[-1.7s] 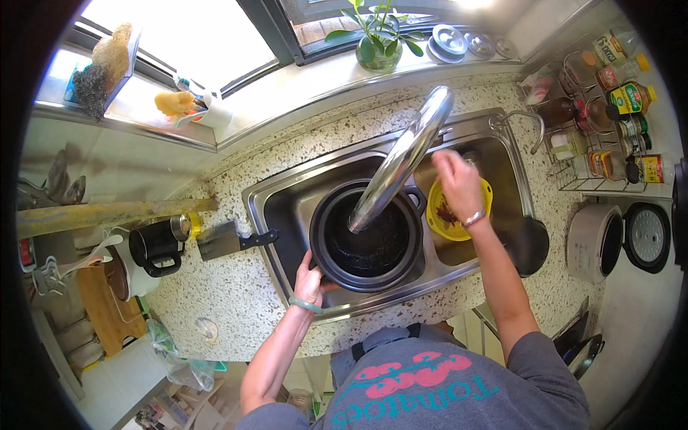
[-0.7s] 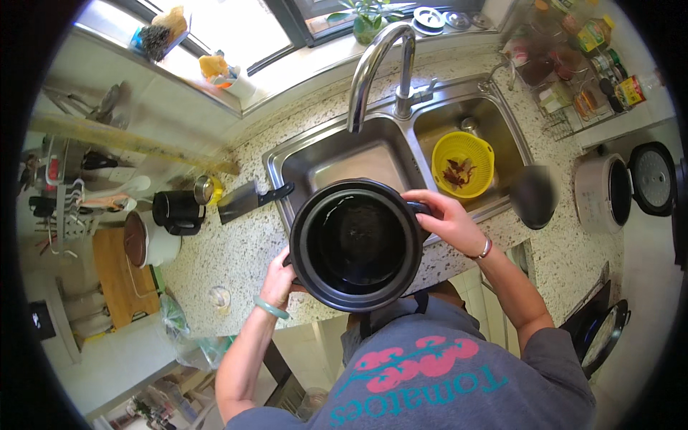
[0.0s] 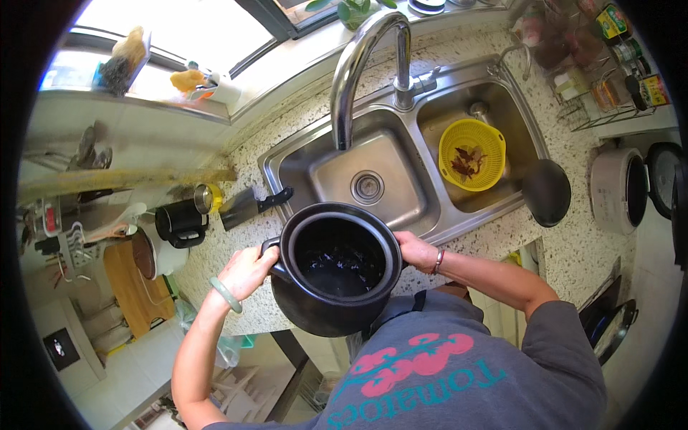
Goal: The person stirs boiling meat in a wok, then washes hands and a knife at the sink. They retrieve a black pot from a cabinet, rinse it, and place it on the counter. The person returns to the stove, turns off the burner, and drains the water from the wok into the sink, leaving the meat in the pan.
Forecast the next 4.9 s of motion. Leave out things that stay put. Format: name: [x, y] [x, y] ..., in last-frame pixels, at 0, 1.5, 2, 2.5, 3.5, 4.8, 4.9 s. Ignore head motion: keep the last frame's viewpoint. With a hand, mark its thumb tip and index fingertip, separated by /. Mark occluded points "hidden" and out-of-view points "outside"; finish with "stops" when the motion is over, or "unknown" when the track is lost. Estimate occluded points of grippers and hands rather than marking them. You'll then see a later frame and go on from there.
black clay pot: [335, 269] [338, 244] [311, 270] [262, 279] [250, 275] stops
white dishcloth: [231, 302] [231, 302] [231, 302] [231, 302] [231, 302] [308, 242] [308, 241]
left hand: [278, 249]/[278, 261] [336, 184]/[307, 202] [256, 232]/[269, 231] [230, 298]/[241, 288] [233, 298]/[245, 290] [321, 257]/[313, 242] [321, 254]/[315, 240]
right hand: [380, 246]/[372, 245] [374, 263]/[356, 276] [366, 267]/[356, 264] [292, 246]/[271, 225] [267, 240]/[247, 227] [343, 268]/[342, 263] [347, 264]/[346, 260]

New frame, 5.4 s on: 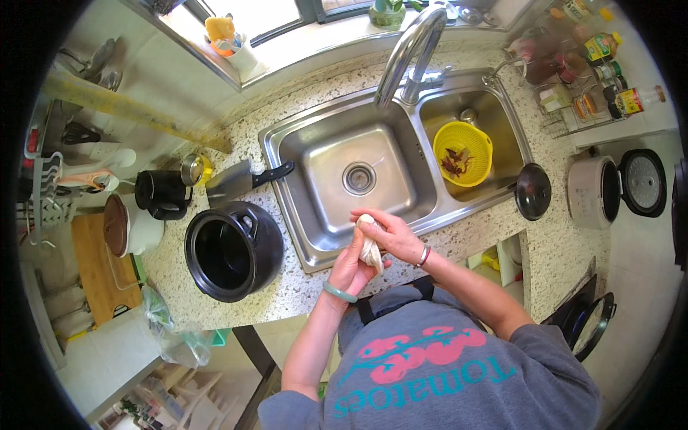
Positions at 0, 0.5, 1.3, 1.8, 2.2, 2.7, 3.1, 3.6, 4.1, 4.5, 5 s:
white dishcloth: [370, 245] [388, 217] [374, 186] [373, 190] [372, 195] [392, 202] [379, 208] [369, 226] [390, 222] [461, 210] [425, 215]
left hand: [363, 237]/[377, 229] [393, 219]/[404, 229] [378, 191]/[372, 189] [367, 183]/[364, 181] [356, 189]/[363, 195] [360, 205]/[364, 202] [370, 218]/[364, 221] [346, 221]/[343, 221] [380, 214]/[395, 211] [449, 231]/[447, 211] [427, 242]/[432, 223]
right hand: [362, 230]/[353, 212] [401, 214]/[381, 188] [378, 188]/[380, 180] [365, 200]/[368, 196] [384, 188]/[382, 179] [397, 209]/[391, 201] [392, 214]/[392, 199] [394, 217]/[391, 208] [394, 235]/[387, 218] [480, 214]/[481, 204] [437, 225]/[437, 220]

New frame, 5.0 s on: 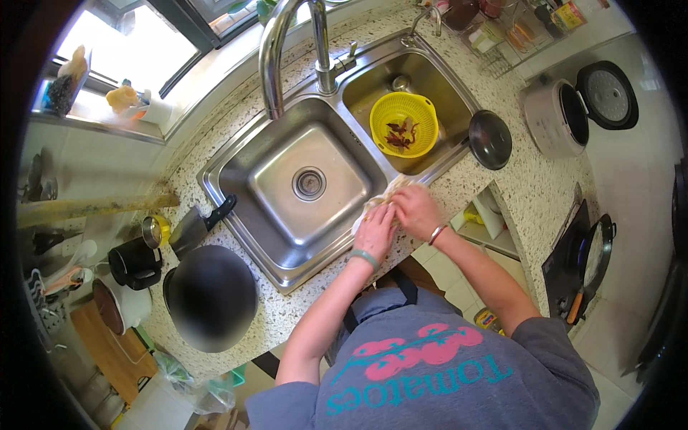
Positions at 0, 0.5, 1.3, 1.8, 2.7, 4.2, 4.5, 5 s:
white dishcloth: [383, 200] [298, 264] [336, 96] [258, 125] [262, 206] [207, 194] [194, 227] [194, 227]
black-handled cleaver: [197, 228] [197, 228] [197, 228] [192, 224] [243, 199] [186, 350] [131, 364] hidden
left hand: [392, 227]/[391, 206] [310, 282]/[306, 268] [244, 196]/[262, 194] [226, 211]/[237, 205] [302, 271]/[306, 275] [257, 358]/[263, 353] [190, 346]/[192, 332] unknown
right hand: [397, 207]/[395, 201] [313, 267]/[310, 264] [343, 118]/[340, 113] [263, 116]/[253, 104] [279, 218]/[257, 215] [206, 197]/[199, 190] [165, 278]/[177, 268] unknown

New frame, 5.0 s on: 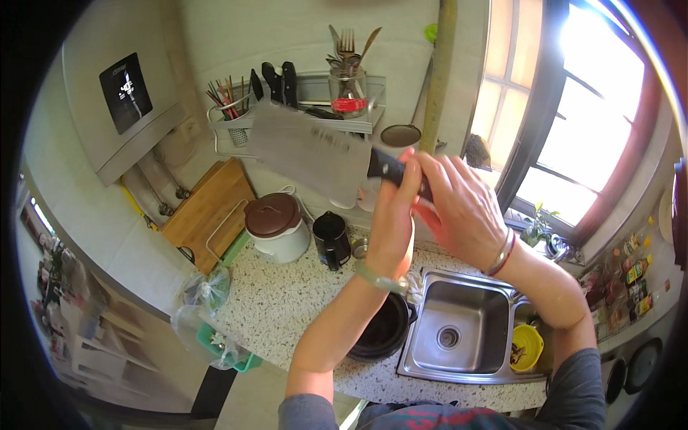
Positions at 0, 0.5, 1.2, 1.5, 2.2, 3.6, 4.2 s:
black-handled cleaver: [328, 158] [273, 84] [278, 69] [281, 79] [285, 89] hidden hidden
left hand: [408, 161]/[418, 156] [321, 62]/[337, 65] [309, 93]/[308, 87] [302, 119]/[285, 111] [297, 148]/[281, 136] outside unknown
right hand: [422, 202]/[422, 159] [339, 102]/[330, 70] [291, 28]/[312, 38] [280, 35]/[299, 44] [278, 83]/[290, 89] unknown

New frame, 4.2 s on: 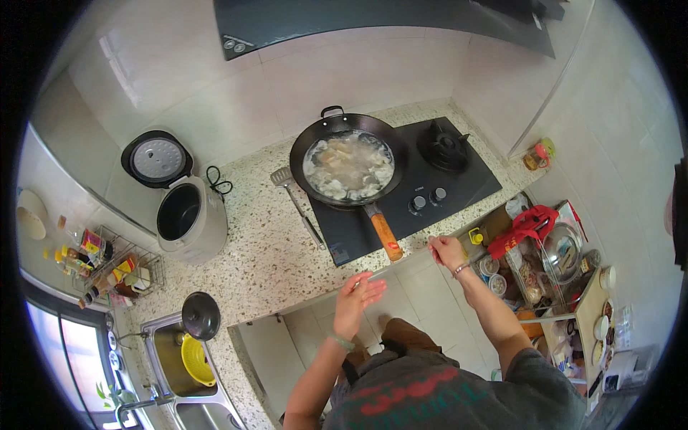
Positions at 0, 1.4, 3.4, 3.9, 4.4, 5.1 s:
black wok with wooden handle: [347, 161] [348, 163] [348, 163] [343, 169] [294, 232] [236, 425]
left hand: [362, 277]/[372, 275] [358, 234]/[377, 230] [397, 232]/[391, 240] [401, 244]/[397, 257] [396, 289]/[399, 302] [344, 409]/[357, 413]
right hand: [430, 237]/[431, 251] [410, 200]/[421, 202] [380, 231]/[374, 240] [383, 244]/[379, 248] [376, 302]/[375, 304] [341, 423]/[342, 424]

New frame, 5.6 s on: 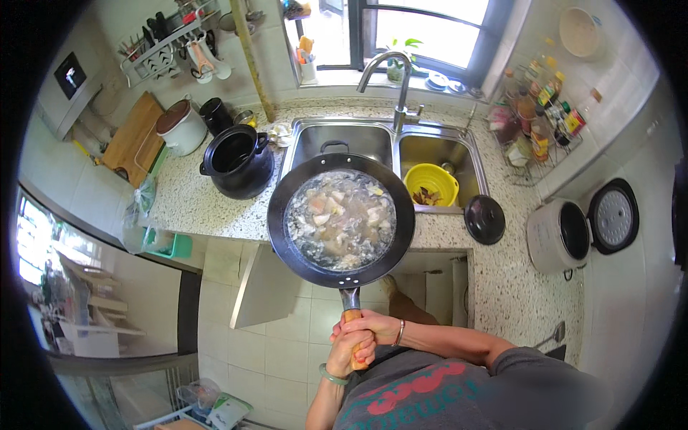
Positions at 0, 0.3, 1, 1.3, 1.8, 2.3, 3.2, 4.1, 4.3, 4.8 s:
black wok with wooden handle: [341, 220] [329, 218] [321, 217] [320, 221] [319, 222] [319, 224] [319, 221] [321, 216] stops
left hand: [366, 332]/[362, 339] [367, 317]/[366, 323] [374, 310]/[372, 311] [377, 316]/[373, 313] [380, 316]/[375, 314] [382, 316]/[376, 316] [378, 317]/[373, 315] [380, 312]/[373, 312] stops
right hand: [345, 326]/[340, 329] [348, 316]/[344, 321] [360, 308]/[356, 319] [407, 211]/[408, 226] [416, 114]/[418, 116] [418, 114]/[417, 118] [366, 130]/[364, 136] [349, 119]/[347, 126] [357, 112]/[355, 125] [422, 108]/[419, 118]

